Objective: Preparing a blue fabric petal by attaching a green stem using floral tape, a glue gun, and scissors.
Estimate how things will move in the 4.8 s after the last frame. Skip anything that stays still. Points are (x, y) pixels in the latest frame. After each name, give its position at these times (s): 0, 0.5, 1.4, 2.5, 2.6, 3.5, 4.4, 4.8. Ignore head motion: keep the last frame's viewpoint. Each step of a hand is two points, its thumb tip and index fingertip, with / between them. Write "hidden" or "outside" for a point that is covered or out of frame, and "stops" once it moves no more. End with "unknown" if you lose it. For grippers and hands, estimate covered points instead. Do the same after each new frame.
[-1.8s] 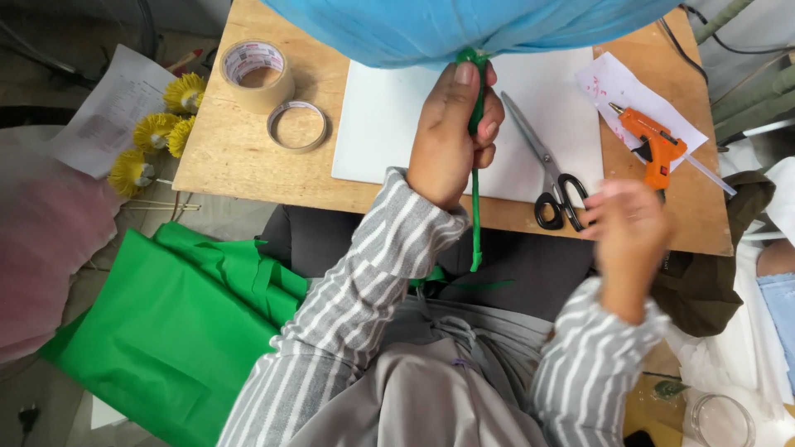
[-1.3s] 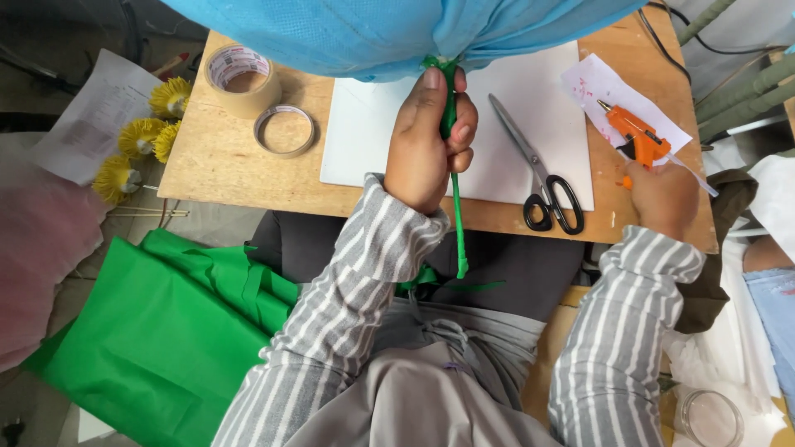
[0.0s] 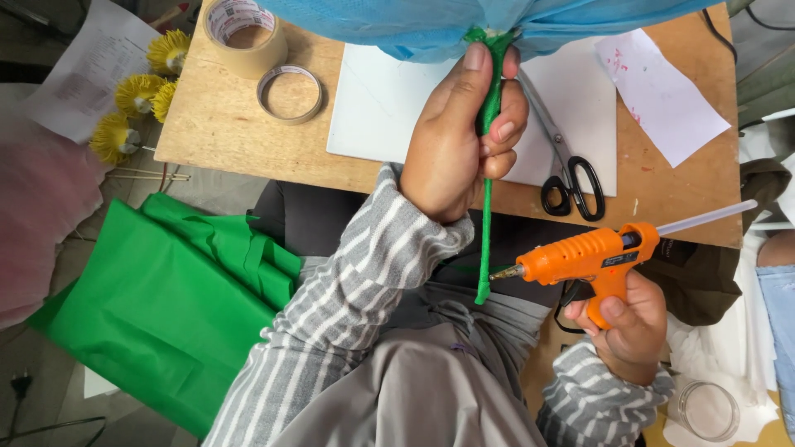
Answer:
blue fabric petal with green stem: (466, 22) (468, 20) (459, 16) (450, 22) (452, 23) (405, 23) (379, 23) (362, 14)
orange hot glue gun: (596, 258) (591, 261) (618, 230) (675, 135) stops
left hand: (478, 48)/(518, 74) (479, 48)/(519, 75) (473, 47)/(514, 74) (473, 51)/(506, 78) (474, 54)/(505, 82) (461, 61)/(496, 87) (454, 57)/(492, 84) (442, 46)/(480, 70)
right hand: (611, 303)/(589, 273) (605, 307)/(582, 283) (627, 276)/(600, 256) (477, 321)/(487, 303) (485, 288)/(493, 288) (511, 333)/(509, 274) (479, 318)/(496, 260) (517, 295)/(488, 302)

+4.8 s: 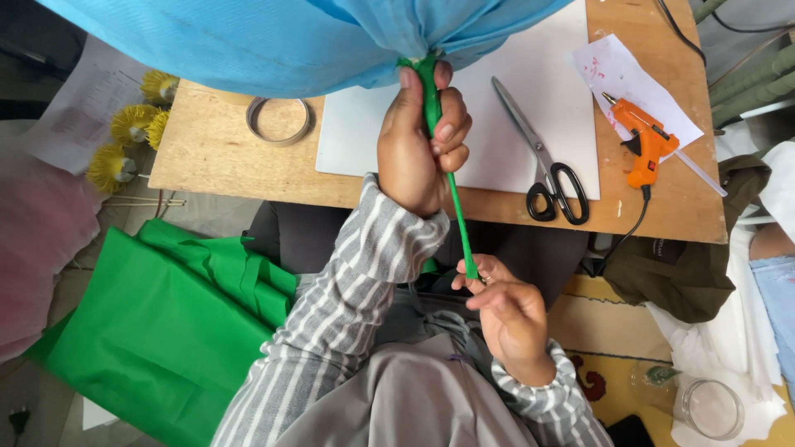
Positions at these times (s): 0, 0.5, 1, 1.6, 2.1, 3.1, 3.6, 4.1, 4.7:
blue fabric petal with green stem: (329, 41) outside outside outside outside outside (219, 2) (165, 43) (155, 58)
left hand: (406, 66)/(444, 86) (360, 16)/(402, 28) outside/(357, 3) outside/(363, 21) (325, 11)/(377, 45) (349, 19)/(396, 53) (343, 25)/(389, 56) (344, 38)/(401, 61) (366, 32)/(406, 59)
right hand: (498, 297)/(472, 306) (537, 221)/(546, 198) (608, 235)/(588, 250) (456, 237)/(480, 230) (508, 232)/(487, 233) (464, 254)/(457, 281) (477, 256)/(452, 231) (452, 239)/(441, 241) (477, 196)/(489, 207)

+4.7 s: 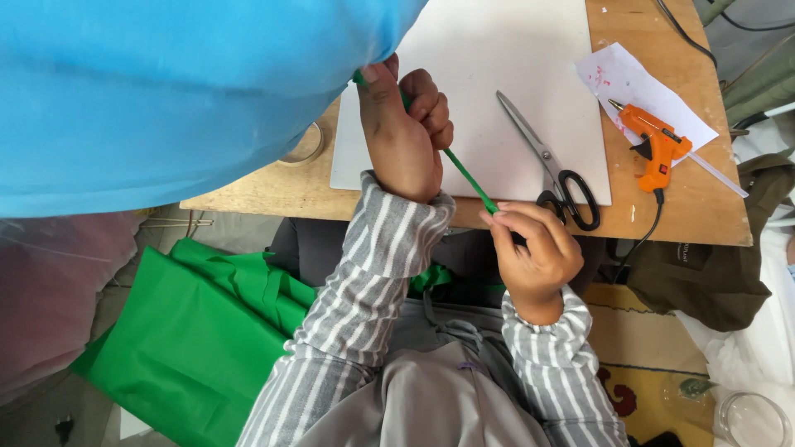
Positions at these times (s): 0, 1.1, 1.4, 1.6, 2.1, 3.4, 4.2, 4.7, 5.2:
blue fabric petal with green stem: (186, 97) (205, 101) (210, 103) (208, 108) (206, 117) (207, 113) (203, 123) (200, 119) (212, 110)
orange hot glue gun: (656, 139) (654, 133) (696, 127) (654, 211) (607, 236) (701, 131) (666, 134) stops
left hand: (368, 63)/(407, 82) (383, 72)/(395, 81) (384, 74)/(393, 79) (379, 75)/(390, 81) (378, 74)/(388, 85) (378, 75)/(385, 85) (377, 80)/(384, 91) (376, 77)/(385, 95) (387, 88)/(393, 67)
right hand: (483, 206)/(495, 216) (639, 168)/(677, 180) (669, 182)/(678, 141) (636, 257)/(621, 234) (596, 263)/(594, 288) (695, 157)/(697, 155) (478, 257)/(512, 252) (488, 219)/(502, 232) (489, 223)/(496, 230)

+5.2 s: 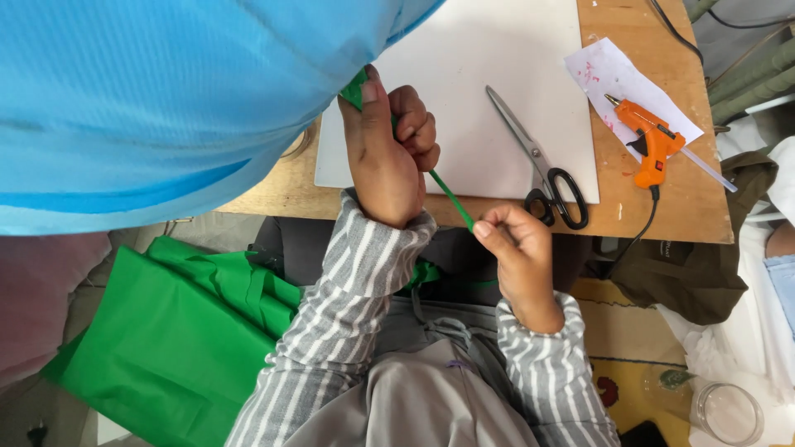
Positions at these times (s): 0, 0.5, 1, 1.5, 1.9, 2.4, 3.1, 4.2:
blue fabric petal with green stem: (184, 104) (201, 83) (202, 79) (216, 61) (196, 28) (196, 37) (217, 52) (236, 40)
left hand: (372, 84)/(380, 62) (378, 80)/(393, 86) (386, 82)/(397, 100) (386, 77)/(403, 90) (321, 58)/(353, 70) (328, 66)/(360, 84) (375, 72)/(395, 89) (419, 92)/(403, 71)
right hand: (478, 223)/(485, 230) (487, 235)/(504, 200) (487, 233)/(503, 193) (467, 246)/(488, 204) (438, 291)/(453, 250) (459, 276)/(444, 267) (459, 254)/(437, 278) (452, 250)/(463, 258)

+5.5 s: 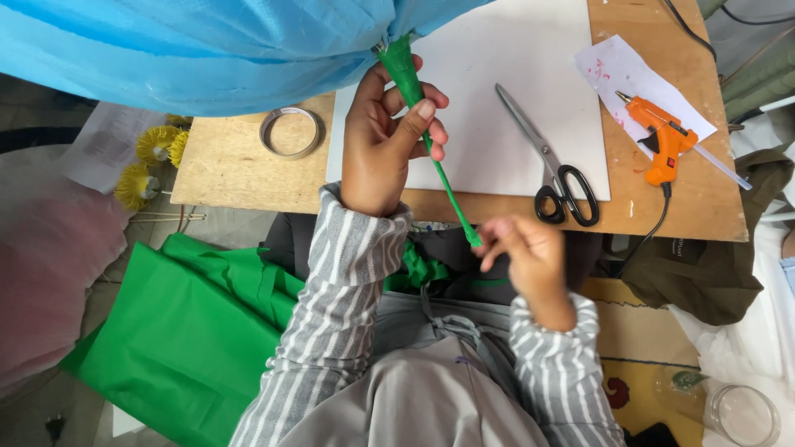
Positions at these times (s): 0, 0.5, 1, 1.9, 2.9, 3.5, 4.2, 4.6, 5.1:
orange hot glue gun: (663, 132) (658, 127) (730, 113) (582, 281) (566, 289) (678, 117) (669, 123) stops
left hand: (433, 101)/(419, 68) (414, 95)/(396, 68) (407, 88)/(387, 70) (412, 86)/(389, 71) (413, 91)/(389, 75) (421, 104)/(399, 82) (427, 108)/(402, 85) stops
right hand: (499, 224)/(486, 231) (631, 146)/(671, 157) (680, 162)/(696, 128) (572, 306)/(562, 281) (556, 315)/(554, 286) (663, 128)/(688, 117) (499, 271)/(513, 254) (481, 260)/(496, 263) (484, 270)/(483, 264)

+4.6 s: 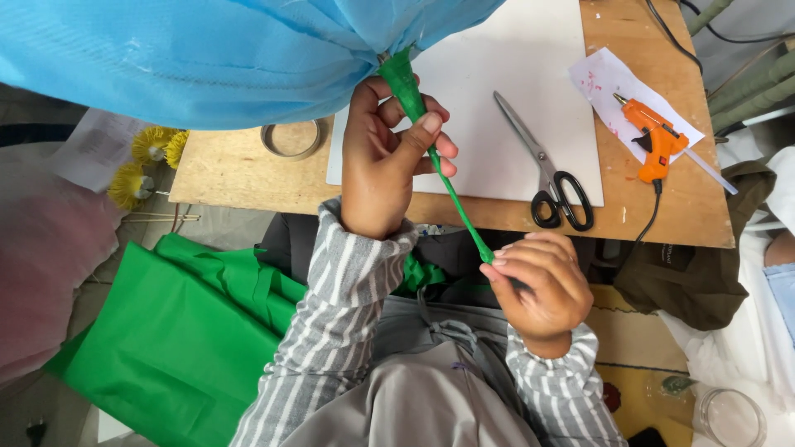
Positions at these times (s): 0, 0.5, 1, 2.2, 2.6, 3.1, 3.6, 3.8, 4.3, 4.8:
blue fabric petal with green stem: (242, 57) (242, 59) (244, 60) (269, 47) (266, 55) (248, 62) (235, 59) (234, 62) (262, 49) (254, 60)
left hand: (435, 115)/(412, 88) (434, 115)/(413, 89) (435, 119)/(414, 89) (439, 119)/(418, 91) (449, 119)/(432, 91) (440, 121)/(420, 91) (436, 115)/(411, 88) (438, 116)/(412, 87) (437, 120)/(419, 92) (440, 121)/(420, 94)
right hand: (481, 262)/(496, 265) (485, 272)/(483, 266) (537, 249)/(458, 306) (513, 250)/(467, 321) (498, 263)/(494, 296) (467, 292)/(449, 266) (495, 255)/(488, 249) (491, 262)/(491, 258) (493, 248)/(472, 295) (492, 266)/(481, 274)

